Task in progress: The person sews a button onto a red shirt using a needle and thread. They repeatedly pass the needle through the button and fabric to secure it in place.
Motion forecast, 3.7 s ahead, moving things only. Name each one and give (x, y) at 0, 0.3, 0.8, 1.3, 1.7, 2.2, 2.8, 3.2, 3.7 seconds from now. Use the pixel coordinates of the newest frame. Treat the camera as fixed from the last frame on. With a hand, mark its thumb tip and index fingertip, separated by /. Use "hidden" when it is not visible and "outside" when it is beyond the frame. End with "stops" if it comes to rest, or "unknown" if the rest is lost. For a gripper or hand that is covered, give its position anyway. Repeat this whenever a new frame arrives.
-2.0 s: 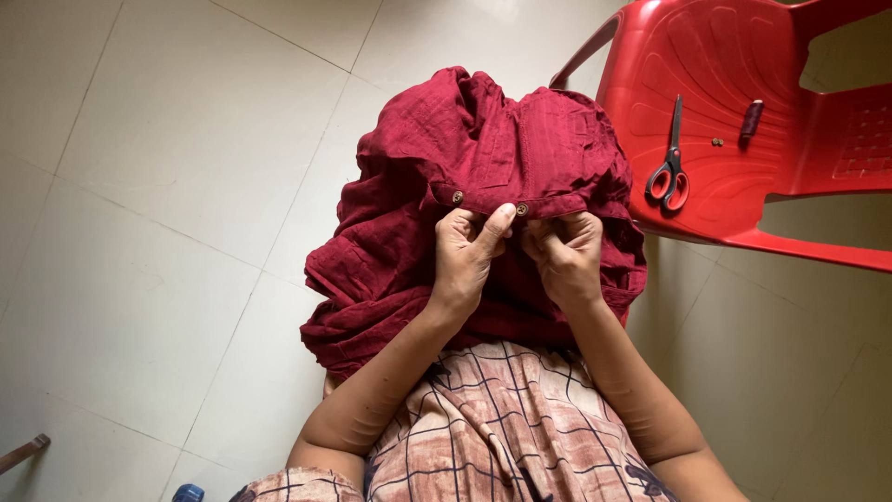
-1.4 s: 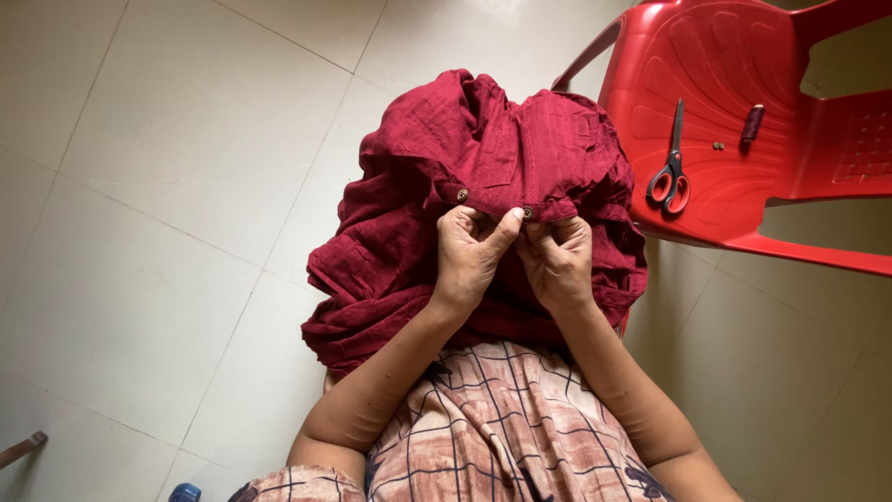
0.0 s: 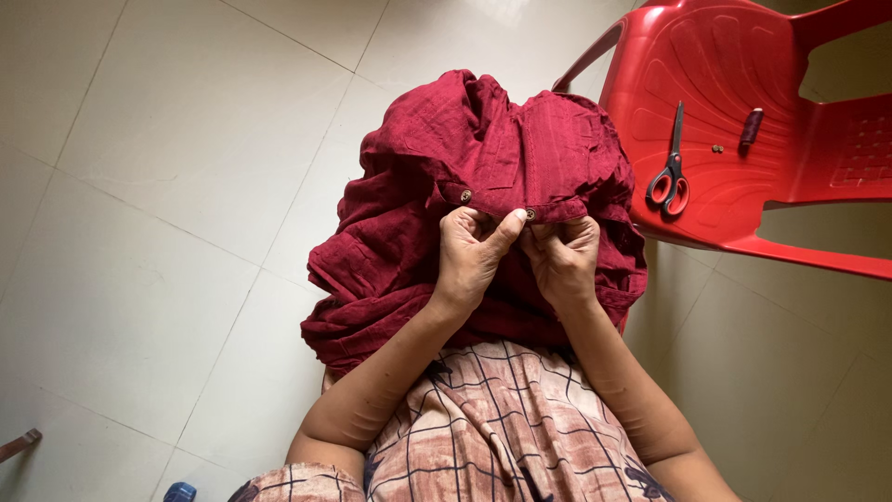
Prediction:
small brown button: (530, 213) (534, 218) (537, 217) (534, 219) (536, 219) (537, 221) (532, 218) (529, 216) (514, 200)
sewing needle with thread: hidden hidden hidden hidden hidden hidden hidden (539, 226) (559, 215)
left hand: (519, 215)/(524, 224) (525, 218)/(518, 239) (528, 220)/(508, 244) (524, 220)/(507, 245) (526, 220)/(509, 246) (524, 221)/(513, 244) (525, 221)/(513, 245) (521, 218)/(517, 237) (494, 201)/(495, 209)
right hand: (541, 221)/(543, 215) (542, 223)/(543, 215) (546, 225)/(548, 220) (547, 225)/(547, 223) (544, 226)/(545, 218) (545, 229)/(539, 221) (545, 227)/(543, 220) (544, 225)/(543, 226) (541, 239)/(558, 247)

